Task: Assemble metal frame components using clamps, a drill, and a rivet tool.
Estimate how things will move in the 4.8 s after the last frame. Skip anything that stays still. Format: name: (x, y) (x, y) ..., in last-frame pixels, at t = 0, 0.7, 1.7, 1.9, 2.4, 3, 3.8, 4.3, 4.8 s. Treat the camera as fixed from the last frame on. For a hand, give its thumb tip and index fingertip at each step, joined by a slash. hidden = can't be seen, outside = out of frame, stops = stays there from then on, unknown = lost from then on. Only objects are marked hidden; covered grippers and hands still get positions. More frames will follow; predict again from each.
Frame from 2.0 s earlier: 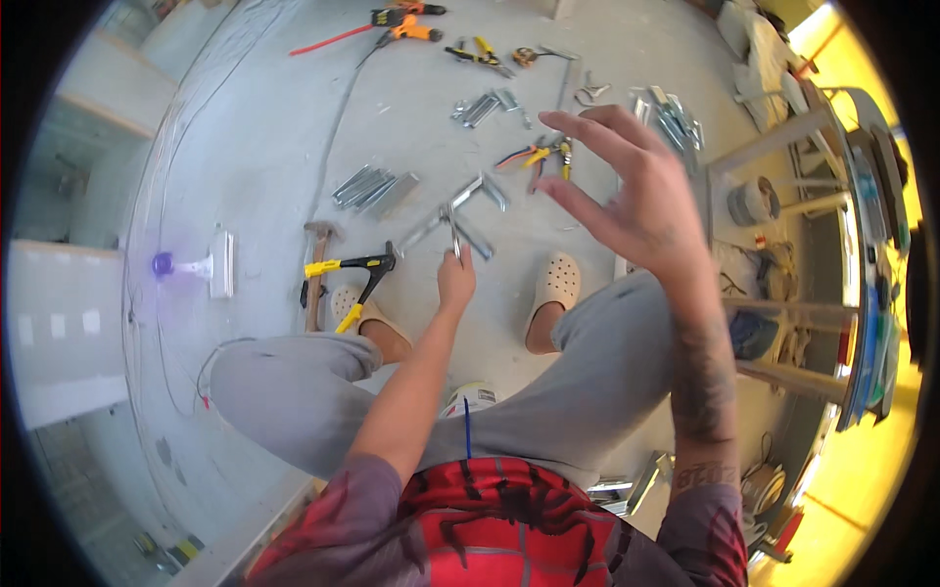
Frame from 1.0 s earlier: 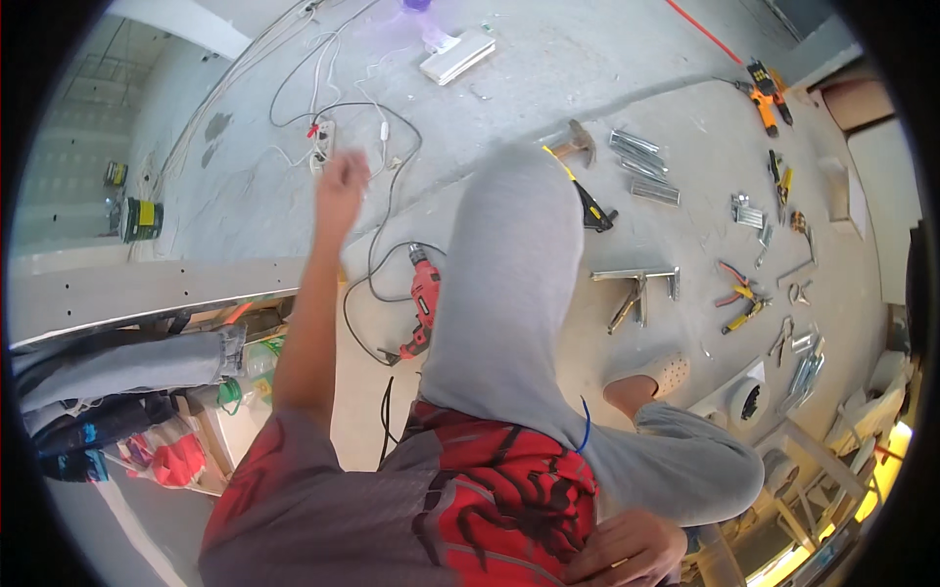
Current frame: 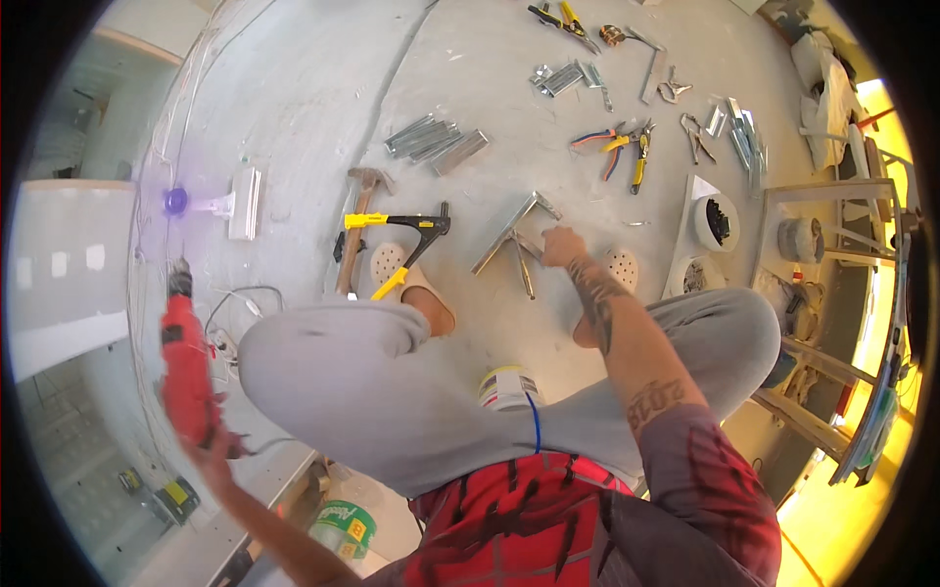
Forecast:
steel locking C-clamp: (524, 270) (529, 227) (526, 228) (526, 227) (525, 226) (524, 227) (525, 226) (548, 240) (548, 240)
red corded drill: (186, 364) (541, 199) (565, 197) (564, 197) (568, 194) (567, 197) (563, 162) (252, 426) hidden
left hand: (222, 422)/(189, 392) (466, 259)/(470, 203) (482, 253)/(485, 205) (480, 254)/(484, 207) (497, 246)/(490, 204) (492, 245)/(488, 205) (339, 278)/(366, 171) (287, 437)/(265, 418) (421, 359)/(399, 348)
right hand: (548, 241)/(548, 236) (536, 222)/(533, 222) (528, 229)/(528, 227) (529, 227)/(529, 227) (529, 228)/(528, 227) (529, 229)/(526, 227) (531, 227)/(529, 225) (597, 193)/(591, 177) (796, 240)/(794, 238)

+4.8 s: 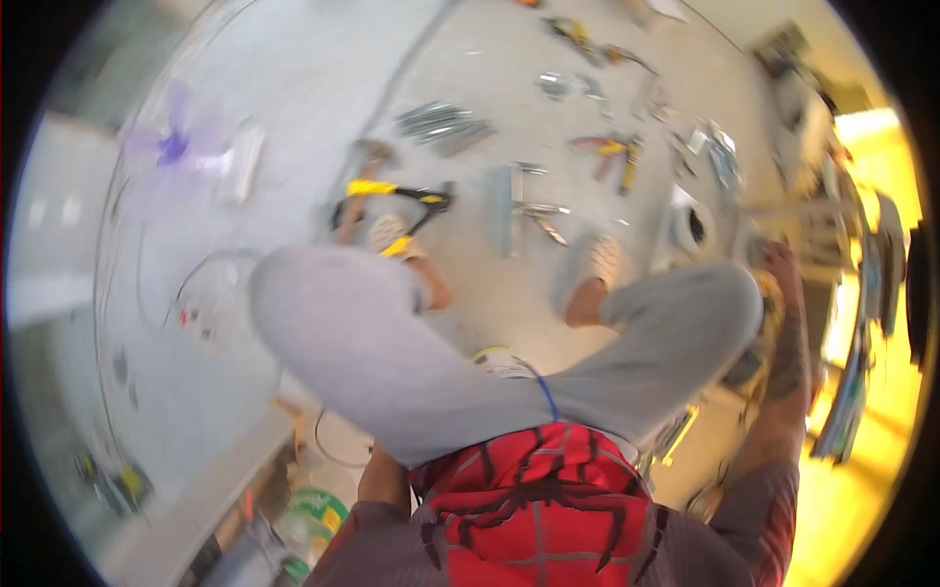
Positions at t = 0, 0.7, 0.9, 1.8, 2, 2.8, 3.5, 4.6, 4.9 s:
black and yellow rivet gun: (410, 205) (410, 205) (410, 205) (516, 161) (576, 166) (554, 157) (535, 151) (492, 238) (497, 241)
small silver rivet: hidden hidden hidden (740, 204) (714, 143) (644, 115) (585, 100) hidden hidden
left hand: (404, 340)/(382, 327) (227, 123)/(225, 113) (343, 144)/(352, 133) (480, 179)/(494, 140) (537, 197)/(551, 140) (520, 198)/(529, 139) (505, 185)/(499, 138) (486, 265)/(491, 252) (496, 267)/(494, 266)
right hand: (768, 244)/(765, 243) (672, 283)/(671, 281) (667, 270)/(666, 270) (742, 207)/(741, 198) (715, 153)/(707, 144) (637, 116)/(626, 110) (575, 146)/(585, 84) (478, 220)/(486, 229) (490, 226)/(492, 235)

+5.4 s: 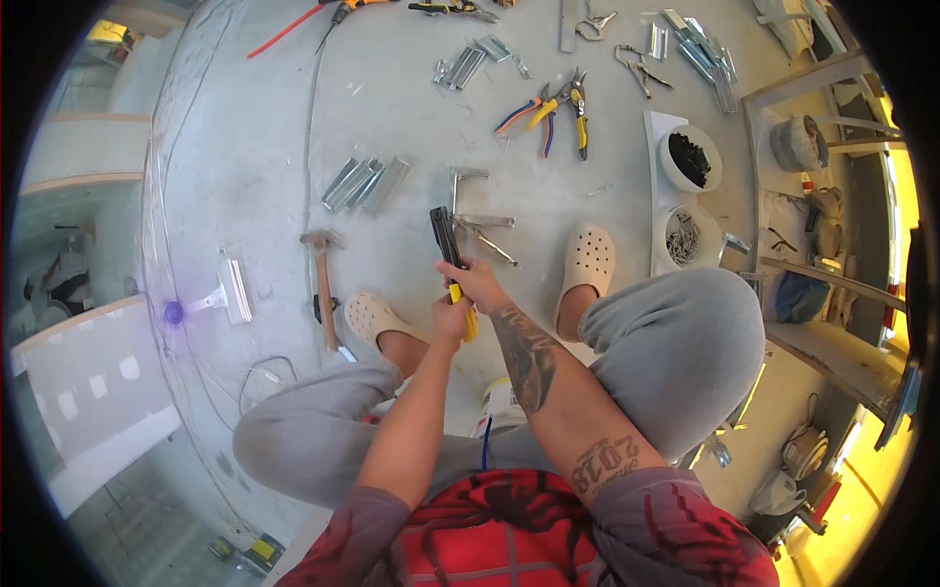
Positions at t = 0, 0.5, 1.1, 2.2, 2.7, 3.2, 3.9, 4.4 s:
steel locking C-clamp: (491, 244) (491, 244) (491, 244) (491, 244) (491, 244) (488, 244) (462, 235) (471, 290)
black and yellow rivet gun: (452, 264) (452, 274) (447, 275) (442, 259) (349, 284) (373, 271) (368, 284) (368, 284)
left hand: (470, 291)/(472, 293) (468, 302)/(459, 294) (460, 310)/(456, 302) (458, 289)/(454, 282) (346, 302)/(345, 309) (419, 310)/(406, 299) (486, 265)/(505, 270) (476, 272)/(490, 275)
right hand: (446, 254)/(446, 266) (461, 241)/(445, 265) (445, 251)/(440, 267) (422, 260)/(446, 267) (458, 261)/(472, 266) (505, 249)/(506, 241) (470, 247)/(486, 241) (487, 261)/(503, 255)

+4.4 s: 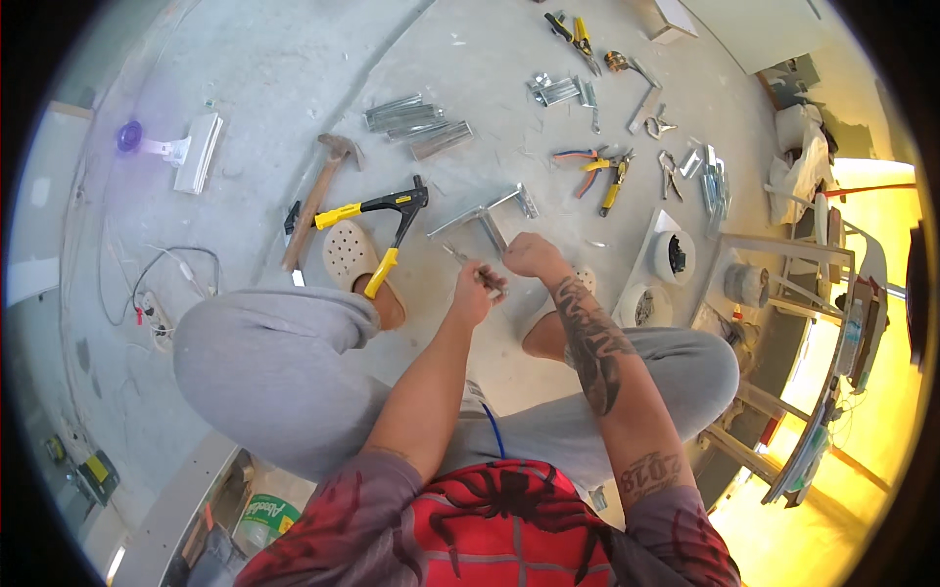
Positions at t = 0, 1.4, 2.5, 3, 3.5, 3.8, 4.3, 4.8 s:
F-shaped metal frame assembly: (482, 213) (748, 404) (663, 387) hidden hidden hidden hidden hidden
steel locking C-clamp: (479, 273) (442, 219) (405, 286) (427, 310) (445, 331) stops
short metal channel piece: (441, 141) (441, 141) (441, 141) (441, 141) (441, 141) (441, 136) (513, 116) (595, 247)
L-shaped metal frame piece: hidden hidden hidden hidden hidden hidden (824, 235) (693, 155)
left hand: (482, 259)/(491, 268) (454, 212)/(449, 214) (406, 291)/(399, 286) (426, 340)/(406, 321) (466, 184)/(455, 179) (436, 158)/(432, 140) (501, 113)/(522, 117) (580, 192)/(613, 229)
right hand: (499, 255)/(511, 256) (740, 441)/(755, 417) (602, 504)/(599, 505) (498, 472)/(495, 480) (545, 504)/(542, 506) (594, 503)/(584, 506) (806, 297)/(819, 280) (728, 186)/(678, 174)

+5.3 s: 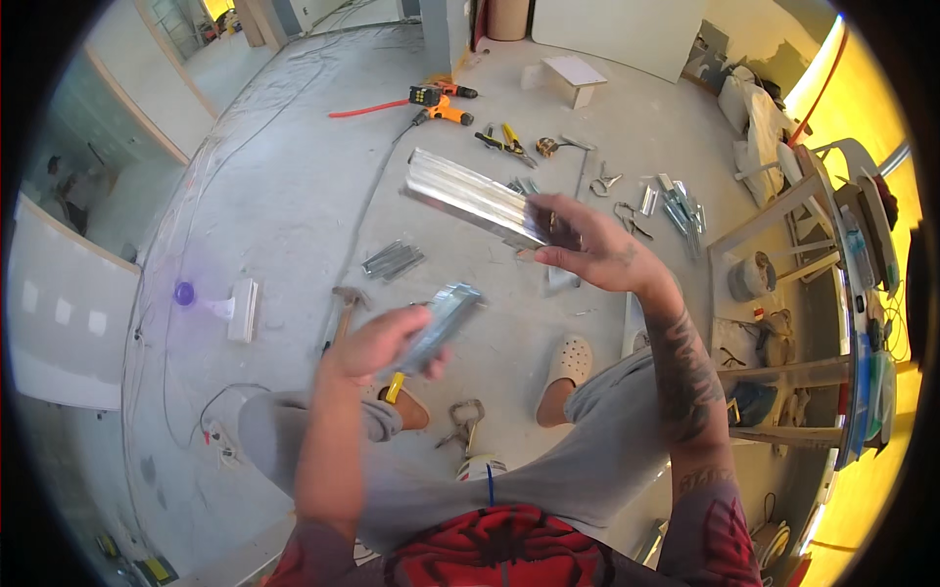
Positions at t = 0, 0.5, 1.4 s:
short metal channel piece: (439, 327) (447, 295) (461, 331)
L-shaped metal frame piece: (492, 210) (498, 235) (424, 243)
left hand: (409, 289)/(448, 311) (473, 334)/(480, 291) (437, 287)/(497, 312)
right hand: (545, 246)/(528, 198) (505, 247)/(497, 215) (495, 258)/(463, 251)

